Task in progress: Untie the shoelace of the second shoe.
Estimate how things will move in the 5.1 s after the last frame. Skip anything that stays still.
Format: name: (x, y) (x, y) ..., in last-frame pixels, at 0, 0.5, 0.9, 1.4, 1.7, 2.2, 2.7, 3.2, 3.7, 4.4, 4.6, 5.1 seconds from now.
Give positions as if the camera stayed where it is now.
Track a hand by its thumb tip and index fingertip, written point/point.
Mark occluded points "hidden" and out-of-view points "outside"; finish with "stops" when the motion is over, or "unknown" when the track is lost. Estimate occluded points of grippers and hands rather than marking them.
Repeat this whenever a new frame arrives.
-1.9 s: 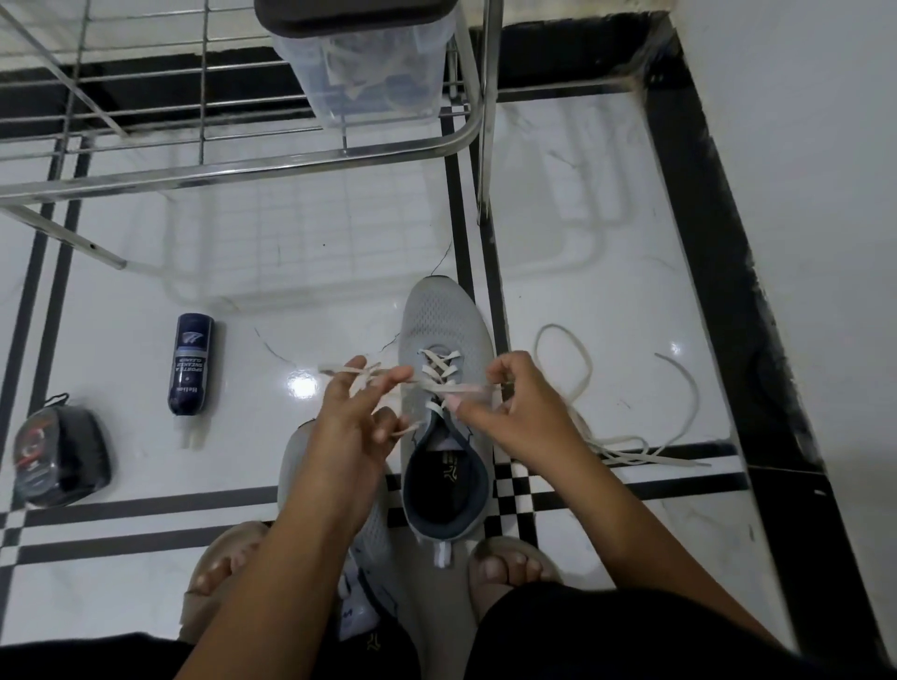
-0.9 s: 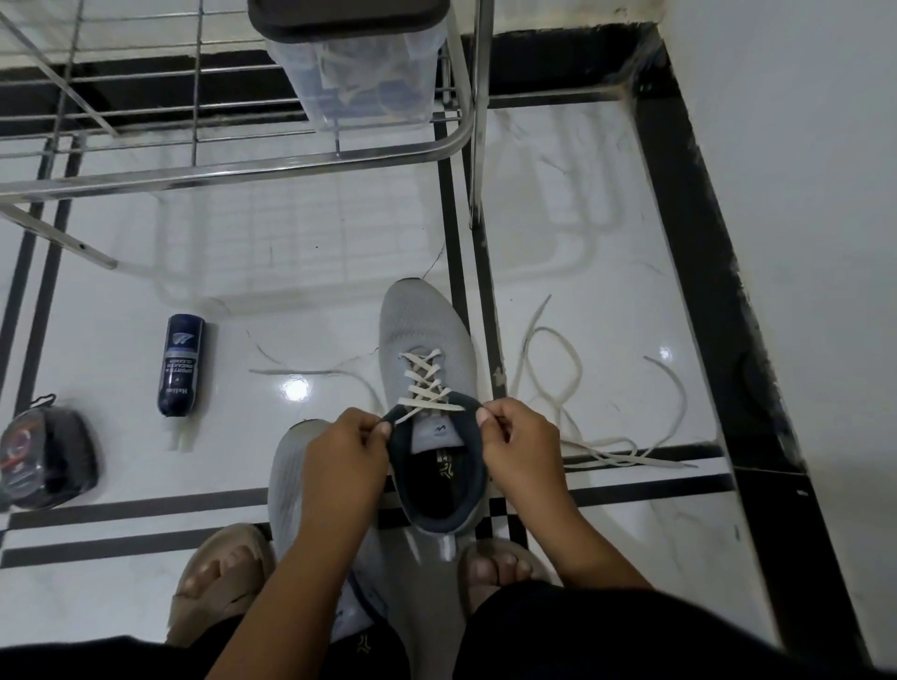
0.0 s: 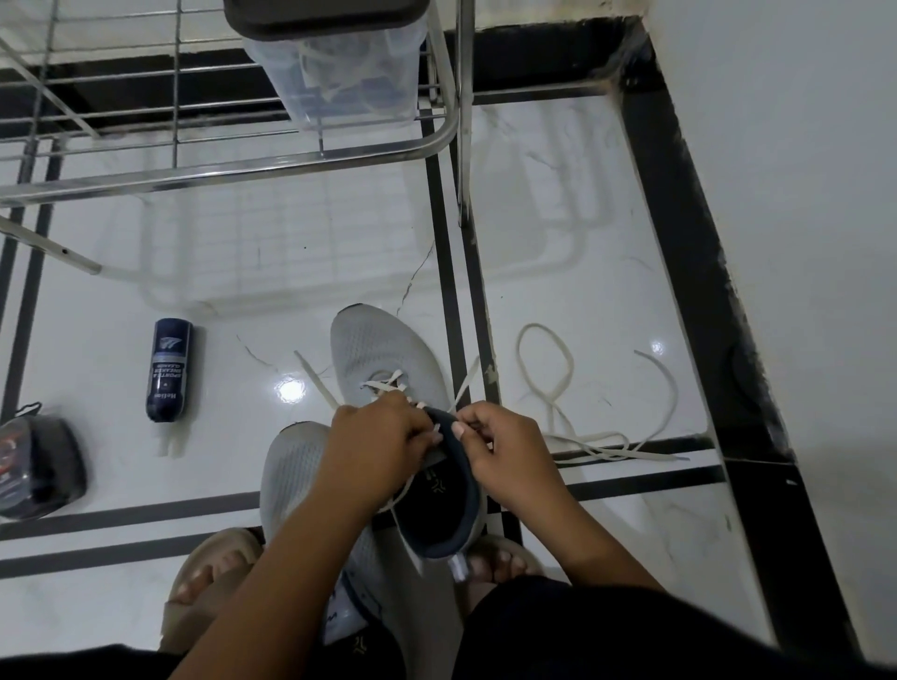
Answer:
grey sneaker: (413, 425) (418, 426) (416, 423) (424, 421) (423, 421) (425, 422) (406, 427) (398, 432) (404, 436) (405, 441) (411, 435) (411, 434)
white shoelace: (392, 388) (393, 408) (399, 401) (412, 400) (411, 397) (435, 392) (398, 389) (390, 396) (400, 398) (406, 406) (389, 406) (401, 398)
left hand: (442, 417)/(434, 427) (303, 371)/(266, 378) (386, 443)/(382, 453) (382, 440)/(385, 448) (383, 441)/(384, 450) (391, 436)/(383, 443) (413, 437)/(408, 399) (396, 390)/(397, 411) (417, 428)/(405, 423) (409, 407)/(403, 399) (309, 387)/(327, 391) (402, 427)/(363, 423)
right hand: (456, 423)/(453, 428) (460, 425)/(456, 418) (404, 455)/(404, 450) (414, 440)/(415, 437) (405, 449)/(407, 432) (579, 315)/(598, 311) (442, 426)/(436, 429) (440, 432)/(432, 442) (446, 435)/(438, 435) (444, 436)/(437, 440) (460, 433)/(451, 438) (418, 423)/(404, 412)

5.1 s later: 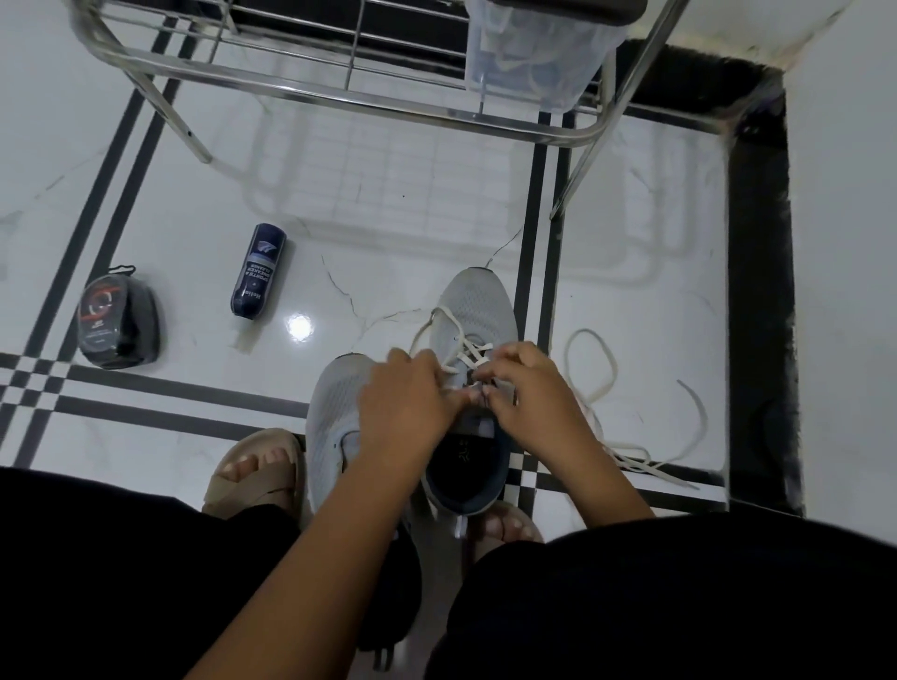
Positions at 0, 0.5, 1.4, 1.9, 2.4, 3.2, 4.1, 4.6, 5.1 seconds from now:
grey sneaker: (471, 393) (473, 397) (446, 397) (439, 408) (410, 474) (414, 498) (413, 486) (415, 491) (414, 494)
white shoelace: (469, 359) (459, 360) (448, 361) (443, 375) (443, 375) (410, 447) (419, 433) (420, 436) (424, 444)
left hand: (469, 384)/(431, 371) (437, 376)/(438, 384) (407, 377)/(410, 381) (402, 402)/(406, 409) (364, 463)/(376, 462) (404, 482)/(380, 453) (419, 462)/(410, 443) (415, 453)/(415, 447) (416, 457)/(418, 456)
right hand: (484, 384)/(472, 372) (472, 365)/(485, 366) (485, 354)/(488, 355) (609, 238)/(587, 223) (440, 472)/(425, 462) (422, 484)/(455, 481) (444, 494)/(438, 480) (454, 495)/(448, 482) (452, 499)/(447, 487)

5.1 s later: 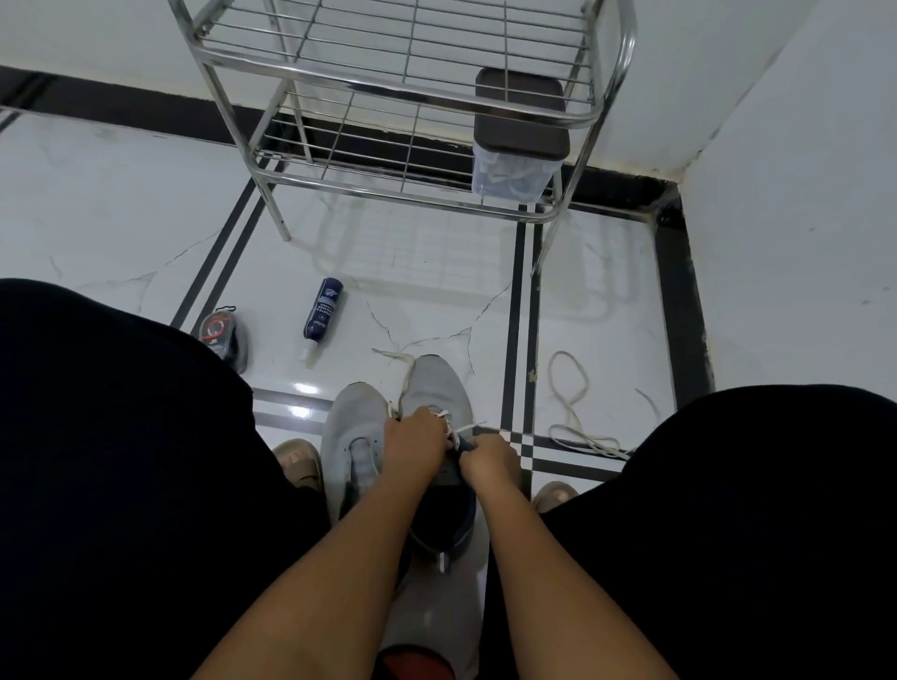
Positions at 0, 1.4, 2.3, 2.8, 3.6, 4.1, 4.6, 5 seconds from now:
grey sneaker: (442, 457) (441, 460) (439, 466) (440, 466) (443, 470) (445, 473) stops
white shoelace: (447, 423) (430, 428) (424, 429) (435, 426) (446, 431) (446, 427) (438, 435) (415, 425)
left hand: (443, 427)/(443, 430) (404, 439)/(402, 444) (414, 440)/(408, 444) (416, 438)/(418, 427) (421, 406)/(423, 410) (423, 408)/(423, 406) (431, 431)/(424, 440) (380, 388)/(388, 395)
right hand: (471, 456)/(465, 454) (469, 400)/(477, 420) (437, 435)/(438, 448) (457, 445)/(469, 449) (477, 454)/(477, 454) (469, 453)/(474, 454) (468, 457)/(474, 457) (475, 461)/(485, 461)

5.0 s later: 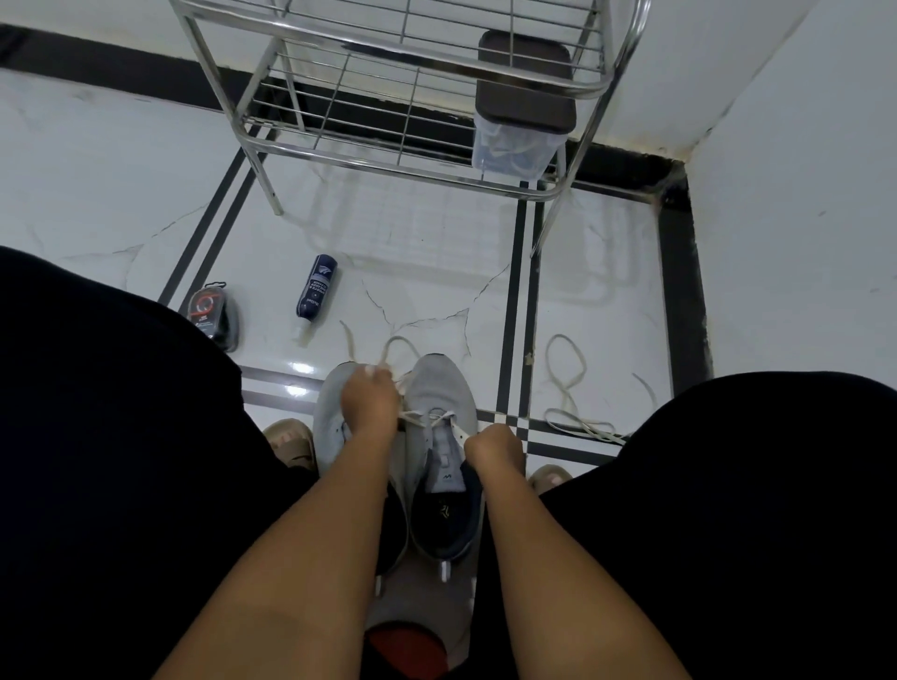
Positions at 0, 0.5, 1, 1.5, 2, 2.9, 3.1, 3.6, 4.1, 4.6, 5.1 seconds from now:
white shoelace: (409, 407) (407, 398) (420, 410) (405, 406) (425, 413) (425, 414) (439, 413) (456, 412) (448, 411) (461, 400) (450, 405)
left hand: (374, 368)/(382, 376) (413, 424)/(410, 431) (397, 430)/(400, 433) (413, 426)/(410, 441) (407, 424)/(404, 431) (401, 427)/(401, 431) (414, 421)/(411, 415) (430, 423)/(434, 409) (432, 408)/(434, 418) (452, 391)/(446, 391) (425, 407)/(426, 398)
right hand: (470, 443)/(480, 443) (479, 439)/(485, 431) (468, 385)/(469, 407) (434, 420)/(424, 400) (496, 377)/(500, 353) (498, 387)/(483, 382) (466, 404)/(492, 394) (464, 440)/(469, 442) (468, 439)/(471, 440) (475, 429)/(481, 428) (461, 437)/(461, 438)

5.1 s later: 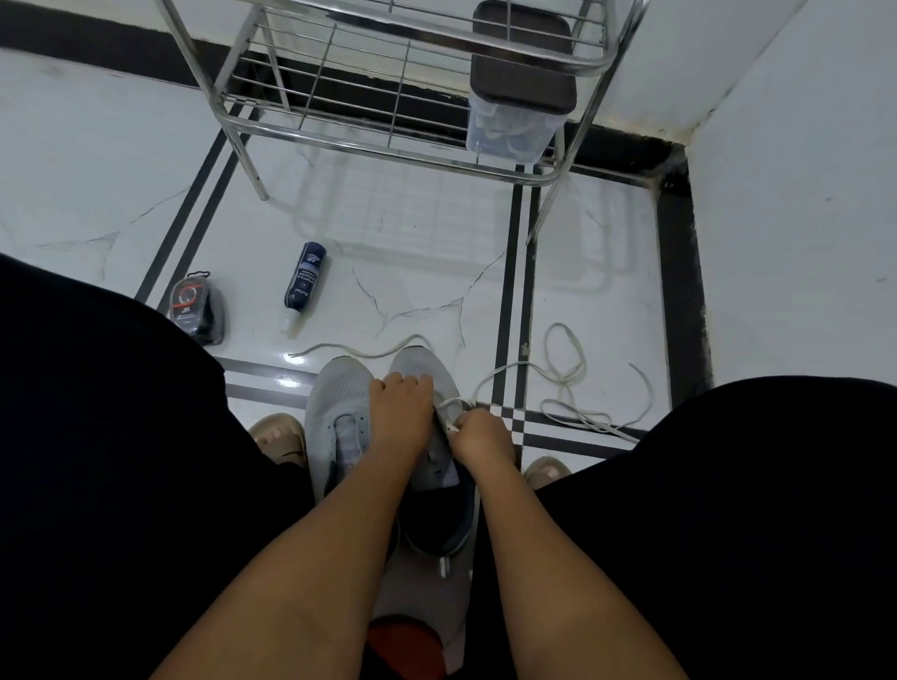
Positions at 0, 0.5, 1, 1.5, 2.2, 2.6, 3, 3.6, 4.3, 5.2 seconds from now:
white shoelace: (446, 398) (421, 390) (442, 401) (440, 399) (388, 380) (406, 372) (404, 361) (443, 372) (476, 371) (465, 357)
left hand: (420, 400)/(421, 391) (381, 380)/(393, 381) (424, 401)/(423, 403) (428, 408)/(426, 396) (345, 356)/(366, 351) (436, 412)/(418, 424) (401, 422)/(402, 436) (408, 421)/(410, 434) (398, 428)/(403, 434) (410, 415)/(399, 408)
right hand: (456, 431)/(457, 431) (483, 435)/(485, 437) (466, 428)/(466, 430) (464, 426)/(466, 432) (476, 432)/(478, 435) (455, 400)/(439, 391) (455, 395)/(443, 395) (442, 404)/(437, 399) (542, 344)/(542, 337) (470, 364)/(464, 365)

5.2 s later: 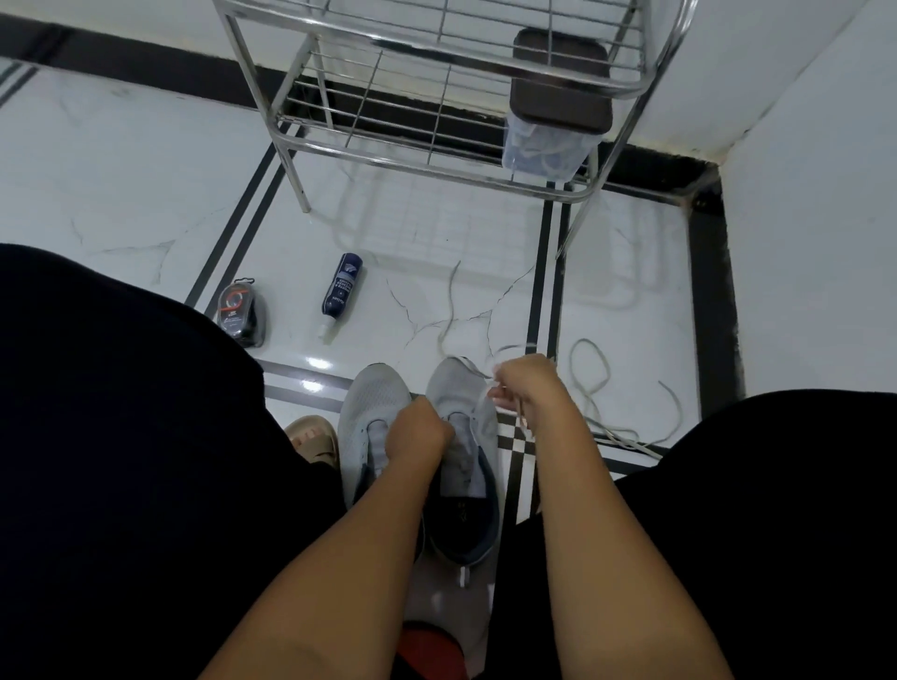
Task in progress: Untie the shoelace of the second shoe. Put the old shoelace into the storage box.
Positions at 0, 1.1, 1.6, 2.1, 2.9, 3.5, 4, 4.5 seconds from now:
grey sneaker: (461, 460) (461, 474) (461, 474) (465, 449) (457, 335) stops
grey sneaker: (374, 460) (374, 460) (374, 460) (388, 444) (383, 323) stops
white shoelace: (493, 367) (463, 292) (583, 370) (598, 404) stops
clear storage box with brown lid: (556, 105) (556, 105) (556, 105) (556, 105) (556, 105) (552, 101) (515, 193) (501, 279)
left hand: (439, 421)/(428, 414) (368, 236)/(377, 240) (393, 416)/(385, 416) (388, 414)/(372, 409) (394, 332)/(375, 322) (438, 362)/(416, 329) (434, 258)/(474, 291) (489, 276)/(521, 301)
right hand: (501, 373)/(494, 374) (539, 270)/(536, 286) (604, 337)/(626, 330) (495, 455)/(502, 445) (510, 277)/(502, 284) (547, 130)/(540, 117) (545, 184)/(548, 190) (581, 251)/(565, 268)

